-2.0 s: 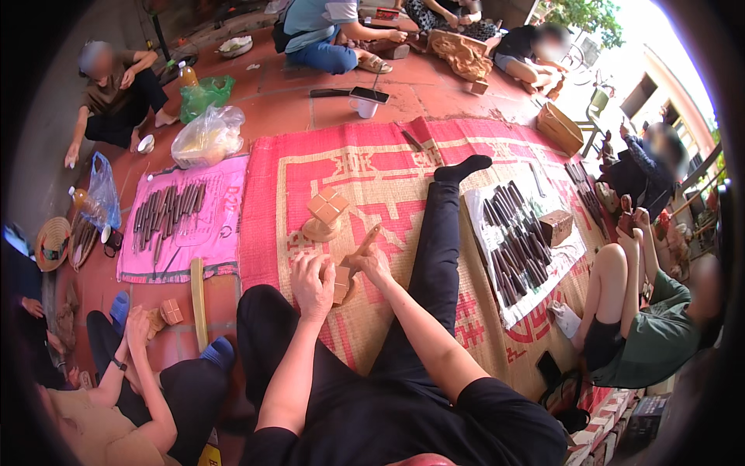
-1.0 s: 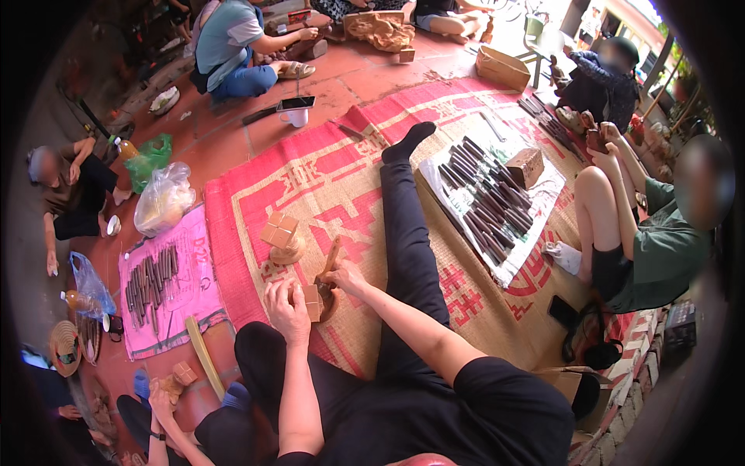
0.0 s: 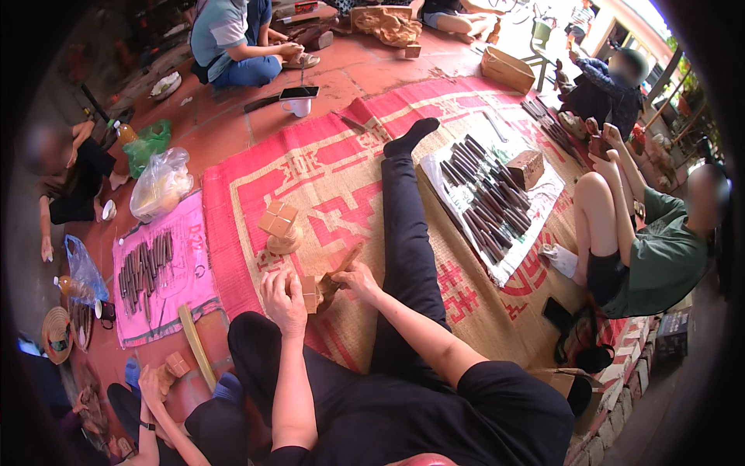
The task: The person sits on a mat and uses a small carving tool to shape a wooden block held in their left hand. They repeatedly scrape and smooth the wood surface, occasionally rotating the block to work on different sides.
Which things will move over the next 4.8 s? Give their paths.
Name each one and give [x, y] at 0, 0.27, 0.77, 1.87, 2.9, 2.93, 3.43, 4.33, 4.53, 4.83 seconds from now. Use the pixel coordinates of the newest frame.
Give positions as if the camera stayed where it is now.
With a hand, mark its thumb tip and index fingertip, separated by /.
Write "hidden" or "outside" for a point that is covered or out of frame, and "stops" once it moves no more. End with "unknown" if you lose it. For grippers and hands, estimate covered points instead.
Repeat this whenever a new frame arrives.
flat paintbrush with orange wooden handle: [341, 269] [340, 274] [355, 282] [353, 298] [360, 292] [360, 291] [355, 293] [370, 278] [370, 277] [377, 274]
carved wooden figurine with square block end: [310, 294] [309, 293] [308, 293] [311, 287] [311, 291] [312, 291] [311, 297] [305, 295] [297, 281] [315, 279]
left hand: [295, 278]/[289, 273] [294, 277]/[288, 273] [297, 275]/[292, 272] [302, 272]/[295, 268] [302, 275]/[295, 270] [302, 275]/[295, 269] [318, 316]/[309, 271] [319, 282]/[284, 263] [321, 272]/[285, 259] [327, 273]/[308, 257]
right hand: [334, 276]/[334, 275] [333, 281]/[330, 279] [348, 286]/[349, 289] [344, 302]/[342, 295] [350, 298]/[349, 288] [347, 299]/[347, 289] [348, 298]/[347, 291] [358, 282]/[357, 275] [360, 278]/[359, 273] [366, 268]/[363, 269]

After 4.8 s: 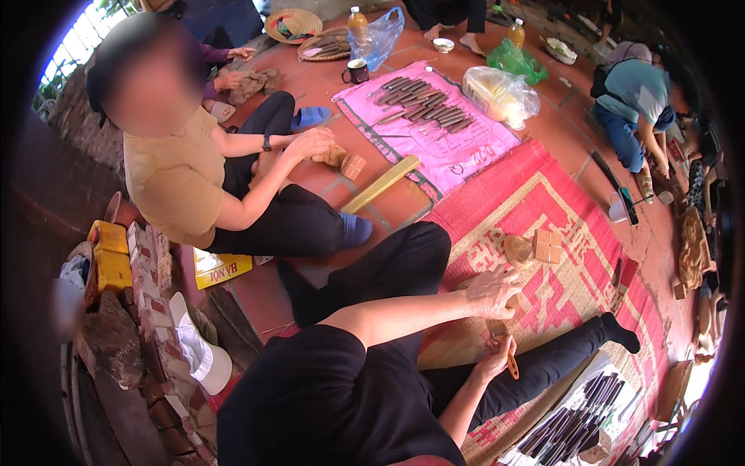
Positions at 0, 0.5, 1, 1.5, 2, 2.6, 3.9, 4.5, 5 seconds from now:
flat paintbrush with orange wooden handle: [506, 349] [524, 344] [519, 339] [527, 332] [521, 325] [533, 324] [513, 332] [517, 335] [505, 337]
carved wooden figurine with square block end: [501, 298] [504, 287] [503, 295] [505, 295] [504, 298] [508, 299] [505, 300] [505, 300] [488, 284]
left hand: [510, 309]/[519, 286] [515, 299]/[511, 276] [525, 301]/[518, 283] [526, 301]/[520, 284] [524, 303]/[518, 284] [523, 302]/[516, 286] [522, 302]/[516, 286] [523, 301]/[516, 288] [514, 261]/[505, 255]
right hand: [511, 339]/[508, 335] [525, 335]/[528, 331] [516, 326]/[520, 324] [523, 319]/[526, 317] [520, 313]/[519, 312] [526, 311]/[522, 311] [509, 322]/[509, 322] [512, 322]/[509, 323] [500, 329]/[498, 327]

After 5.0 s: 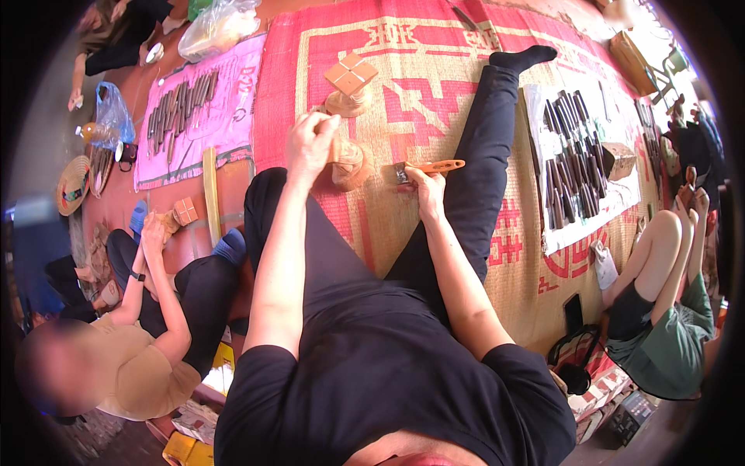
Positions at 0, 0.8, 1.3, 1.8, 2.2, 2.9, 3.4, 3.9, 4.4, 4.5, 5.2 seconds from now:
carved wooden figurine with square block end: [345, 160] [326, 158] [328, 158] [335, 159] [340, 159] [351, 163] [363, 157] stops
left hand: [338, 120]/[331, 123] [289, 133]/[296, 136] [296, 132]/[299, 134] [313, 129]/[310, 130] [323, 128]/[317, 129] [350, 127]/[338, 127] [377, 134]/[361, 132] stops

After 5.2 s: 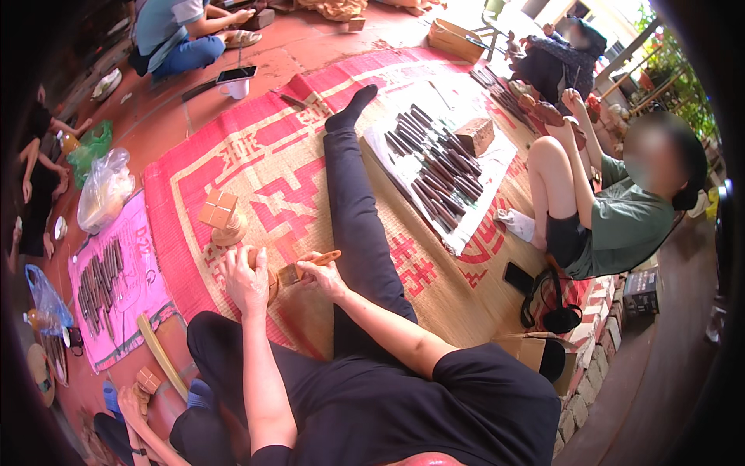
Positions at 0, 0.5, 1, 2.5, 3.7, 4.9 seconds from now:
flat paintbrush with orange wooden handle: [307, 266] [305, 266] [308, 268] [293, 266] [275, 246] [287, 242]
carved wooden figurine with square block end: [262, 277] [259, 271] [260, 265] [260, 268] [257, 266] [262, 261]
right hand: [299, 263]/[299, 265] [300, 261]/[298, 263] [299, 267]/[297, 266] [286, 268]/[288, 266] [273, 257]/[269, 251] [278, 256]/[279, 252]

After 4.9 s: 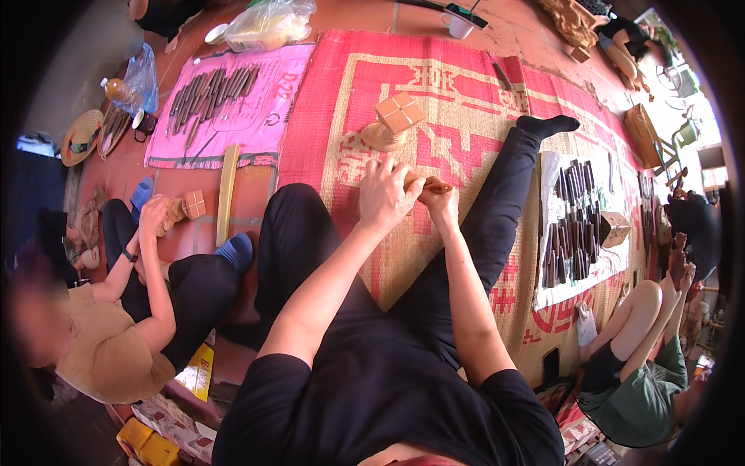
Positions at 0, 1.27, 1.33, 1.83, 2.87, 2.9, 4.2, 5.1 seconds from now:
flat paintbrush with orange wooden handle: [431, 186] [419, 207] [419, 207] stops
carved wooden figurine with square block end: [404, 186] [460, 213] [463, 212] stops
left hand: [420, 182]/[407, 174] [403, 174]/[403, 170] stops
right hand: [414, 192]/[417, 189] [409, 206]/[412, 205] [408, 206]/[412, 204] [409, 209]/[412, 205] [410, 203]/[410, 200] [410, 203]/[410, 199] [408, 206]/[413, 203] [404, 201]/[409, 198]

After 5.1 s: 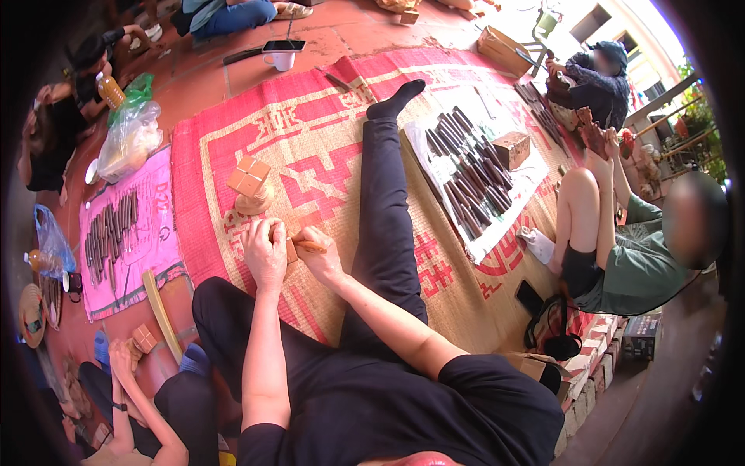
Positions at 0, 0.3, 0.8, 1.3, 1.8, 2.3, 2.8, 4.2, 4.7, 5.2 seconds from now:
flat paintbrush with orange wooden handle: [306, 243] [307, 241] [308, 248] [316, 250] [318, 259] [318, 259] [318, 259] [318, 259] [318, 259] hidden
carved wooden figurine with square block end: [287, 252] [287, 251] [288, 252] [288, 254] [271, 266] [271, 266] [271, 266] [271, 266] [271, 266] hidden
left hand: [281, 225]/[277, 223] [282, 225]/[278, 222] [282, 225]/[278, 223] [281, 223]/[276, 219] [260, 184]/[256, 170] [315, 139]/[298, 112] [307, 142]/[317, 135] outside outside outside
right hand: [296, 247]/[300, 241] [299, 247]/[301, 243] [303, 252]/[305, 249] [314, 258]/[309, 253] [299, 220]/[300, 184] [324, 167]/[310, 166] [319, 154]/[313, 133] [328, 234]/[324, 234] [330, 234]/[327, 232] [334, 233]/[330, 231]

